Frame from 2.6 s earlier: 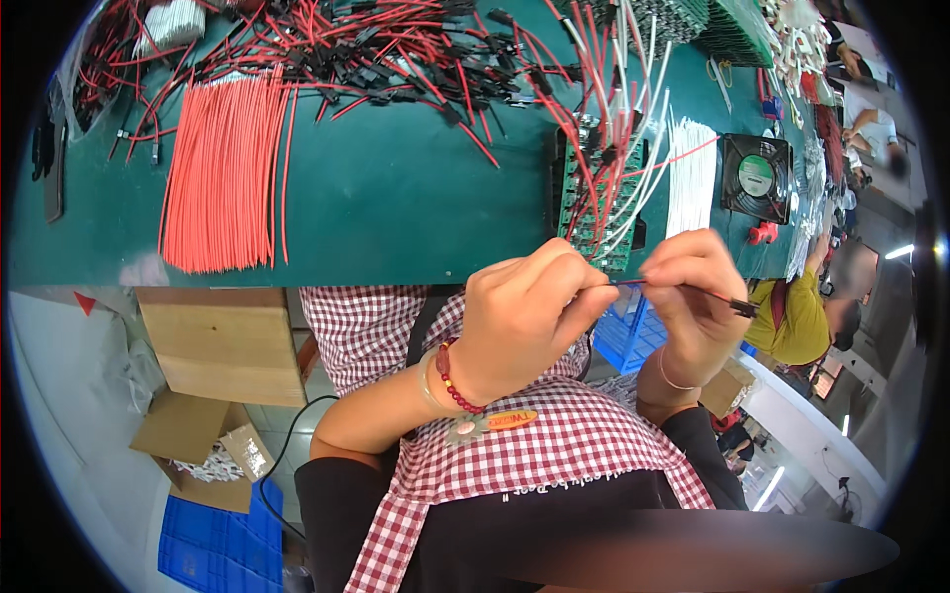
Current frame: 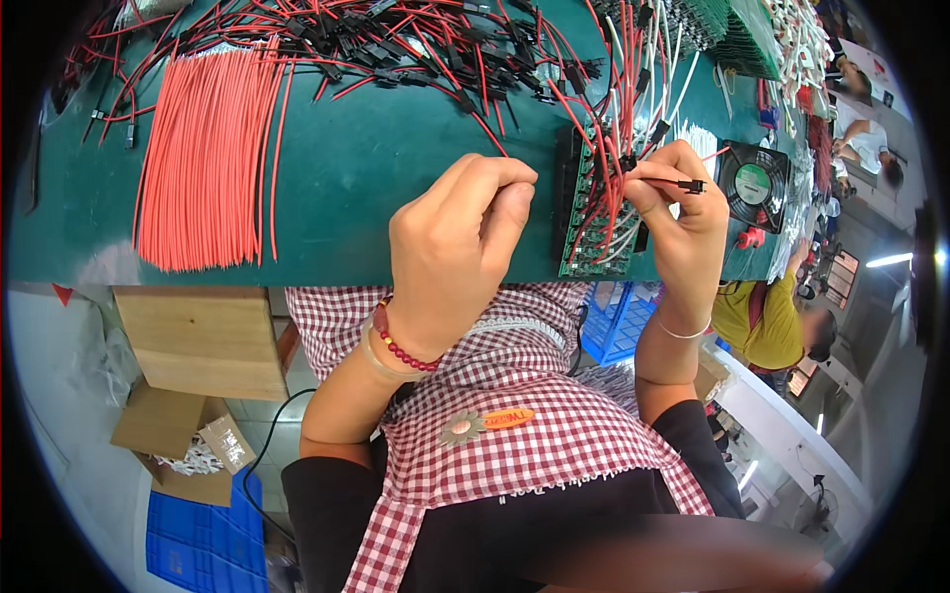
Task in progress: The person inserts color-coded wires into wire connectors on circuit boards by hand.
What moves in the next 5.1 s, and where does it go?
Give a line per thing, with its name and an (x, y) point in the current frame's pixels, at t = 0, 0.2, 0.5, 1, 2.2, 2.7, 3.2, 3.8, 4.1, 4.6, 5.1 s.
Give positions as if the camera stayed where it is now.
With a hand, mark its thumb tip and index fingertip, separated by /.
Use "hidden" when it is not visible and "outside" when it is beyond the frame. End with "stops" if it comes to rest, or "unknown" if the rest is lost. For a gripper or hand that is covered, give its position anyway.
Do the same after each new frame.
red-black wire with black connector: (661, 182) (662, 183) (660, 177) (657, 180) (652, 175) (654, 182) (655, 179) (617, 180) hidden hidden hidden
left hand: (520, 191)/(517, 182) (521, 191)/(518, 182) (520, 190)/(517, 180) (521, 191)/(518, 182) (521, 182)/(517, 174) (518, 182)/(514, 174) (522, 184)/(518, 176) (522, 193)/(522, 185) (543, 202)/(546, 185) (565, 189)/(556, 176) (508, 181)/(506, 145)
right hand: (626, 185)/(625, 171) (624, 187)/(623, 173) (625, 183)/(623, 169) (623, 184)/(623, 167) (617, 189)/(624, 172) (617, 189)/(623, 169) (619, 188)/(628, 171) (613, 191)/(624, 175) (651, 185)/(655, 162) (690, 103)/(651, 71) (688, 122)/(639, 76)

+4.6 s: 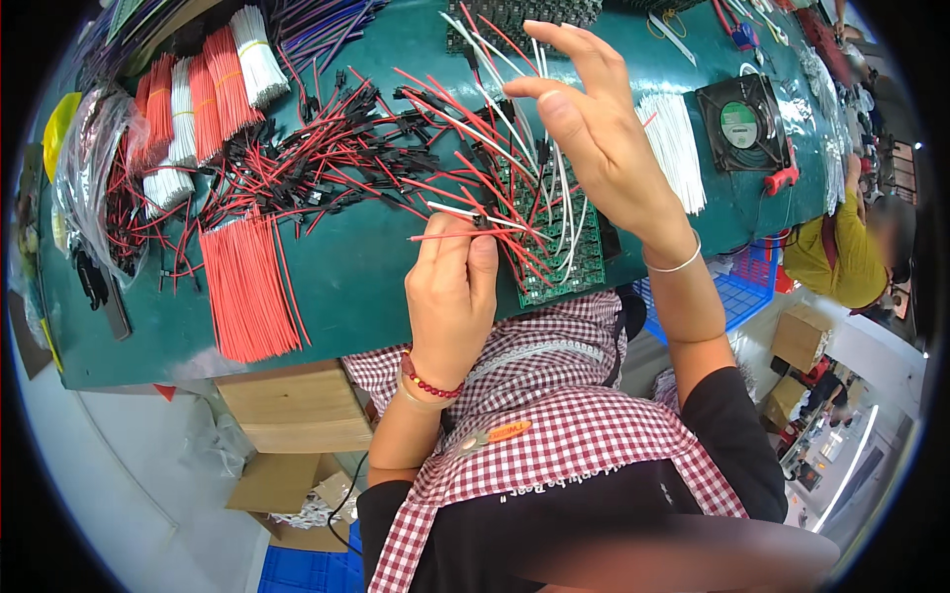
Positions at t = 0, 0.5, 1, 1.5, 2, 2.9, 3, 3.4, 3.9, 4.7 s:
left hand: (487, 232)/(482, 223) (450, 240)/(443, 211) (418, 230)/(403, 175) (405, 198)/(408, 173) (376, 161)/(400, 151) (395, 158)/(415, 165) (398, 158)/(418, 165) (402, 156)/(421, 165) (366, 148)/(374, 128) (379, 119)/(370, 77)
right hand: (545, 103)/(519, 87) (534, 130)/(493, 108) (500, 150)/(483, 113) (544, 99)/(545, 55) (526, 166)/(531, 157) (487, 154)/(494, 133) (489, 153)/(493, 133) (502, 145)/(501, 122) (598, 158)/(605, 141) (606, 164)/(609, 148)

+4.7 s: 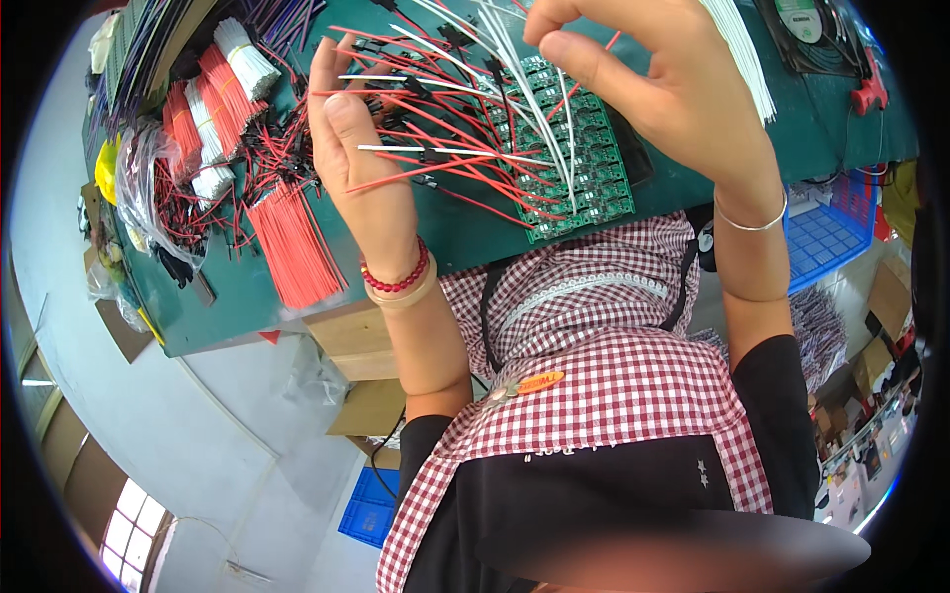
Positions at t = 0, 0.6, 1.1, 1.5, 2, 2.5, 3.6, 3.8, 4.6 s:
red-black wire with black connector: (472, 202) (472, 202) (472, 202) (472, 202) (470, 197) (467, 190) (512, 245) (529, 261) (486, 209)
left hand: (329, 89)/(329, 45) (316, 91)/(345, 46) (318, 76)/(352, 36) (278, 182)/(281, 135) (446, 178)/(426, 147) (473, 185)/(419, 144) (528, 237)/(509, 233) (540, 256)/(527, 252) (504, 207)/(487, 208)
right hand: (573, 72)/(569, 49) (557, 43)/(549, 28) (575, 37)/(565, 25) (661, 52)/(647, 33) (566, 71)/(542, 38) (565, 94)/(551, 67) (582, 135)/(572, 74) (585, 135)/(568, 76) unknown

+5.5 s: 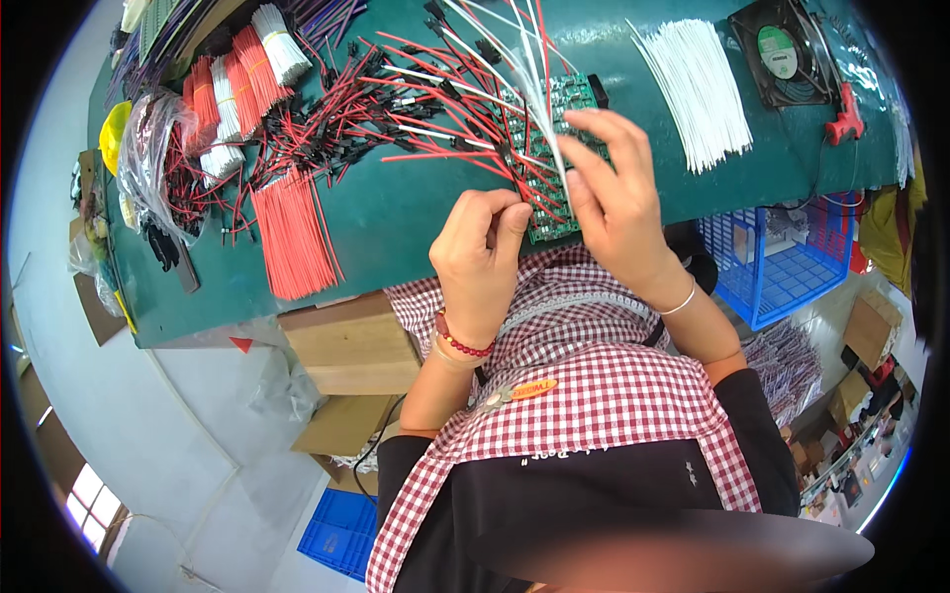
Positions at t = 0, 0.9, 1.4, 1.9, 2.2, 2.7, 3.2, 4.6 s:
bunch of red-black connector wires: hidden (330, 107) (330, 107) (341, 81) (278, 63) (243, 86) (247, 116) (362, 182)
left hand: (525, 202)/(511, 204) (325, 214)/(295, 221) (338, 121)/(315, 79) (347, 80)/(336, 68) (301, 63)/(307, 62) (261, 70)/(285, 72) (278, 116)/(302, 134) (308, 162)/(329, 149)
right hand: (574, 174)/(563, 137) (678, 129)/(666, 96) (718, 116)/(703, 86) (734, 126)/(720, 95) (721, 117)/(702, 87) (417, 76)/(341, 1) outside (455, 258)/(477, 164)

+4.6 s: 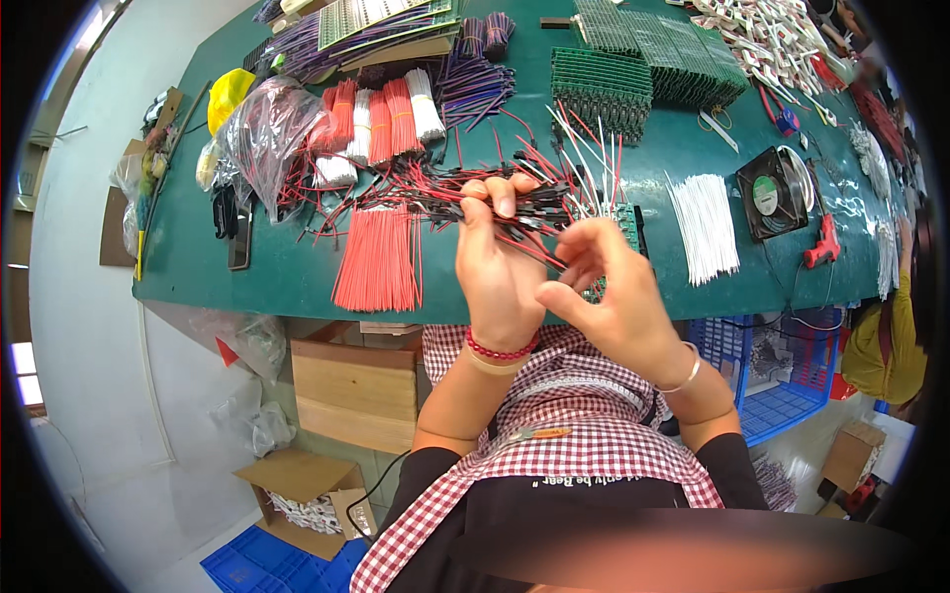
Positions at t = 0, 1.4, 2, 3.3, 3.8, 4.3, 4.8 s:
bunch of red-black connector wires: (517, 216) (400, 236) (502, 213) (532, 256) (538, 276) (598, 287) (621, 333)
left hand: (463, 196)/(486, 193) (359, 226)/(385, 222) (534, 219)/(540, 217) (500, 250)/(524, 239) (498, 271)/(515, 260) (573, 271)/(605, 254) (598, 345)/(587, 303)
right hand: (539, 294)/(564, 240) (637, 237)/(640, 224) (539, 271)/(567, 240) (544, 305)/(563, 254) (573, 305)/(576, 266) (585, 341)/(611, 271) (601, 333)/(608, 307)

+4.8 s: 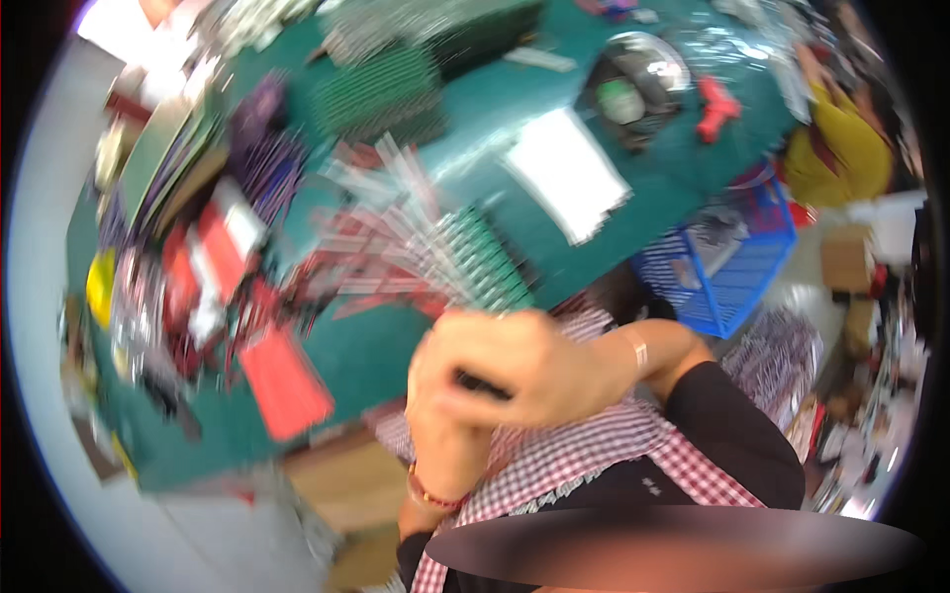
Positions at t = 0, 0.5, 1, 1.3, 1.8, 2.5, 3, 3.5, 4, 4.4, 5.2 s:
bunch of red-black connector wires: (478, 382) (410, 352) (387, 335) (422, 300) (429, 292) (322, 387) (322, 380) (323, 380) (322, 382) (331, 378) (351, 367)
red-black wire with black connector: hidden hidden (457, 323) (498, 245) (506, 262) (442, 213) (442, 222) (435, 223) (434, 227) (418, 225) (401, 207)
left hand: (482, 382)/(448, 349) (432, 356)/(450, 338) (409, 334)/(422, 330) (450, 309)/(452, 308) (447, 305)/(467, 312) (350, 378)/(372, 372) (348, 372)/(371, 368) (347, 374)/(372, 368) (348, 375)/(371, 368) (354, 374)/(372, 361) (386, 368)/(391, 356)
right hand: (449, 402)/(443, 374) (459, 363)/(455, 345) (448, 344)/(447, 332) (473, 295)/(473, 286) (482, 305)/(468, 297) (439, 227)/(432, 217) (442, 225)/(431, 215) (436, 227)/(432, 218) (437, 228)/(431, 221) (433, 229)/(429, 223) (427, 225)/(424, 215)

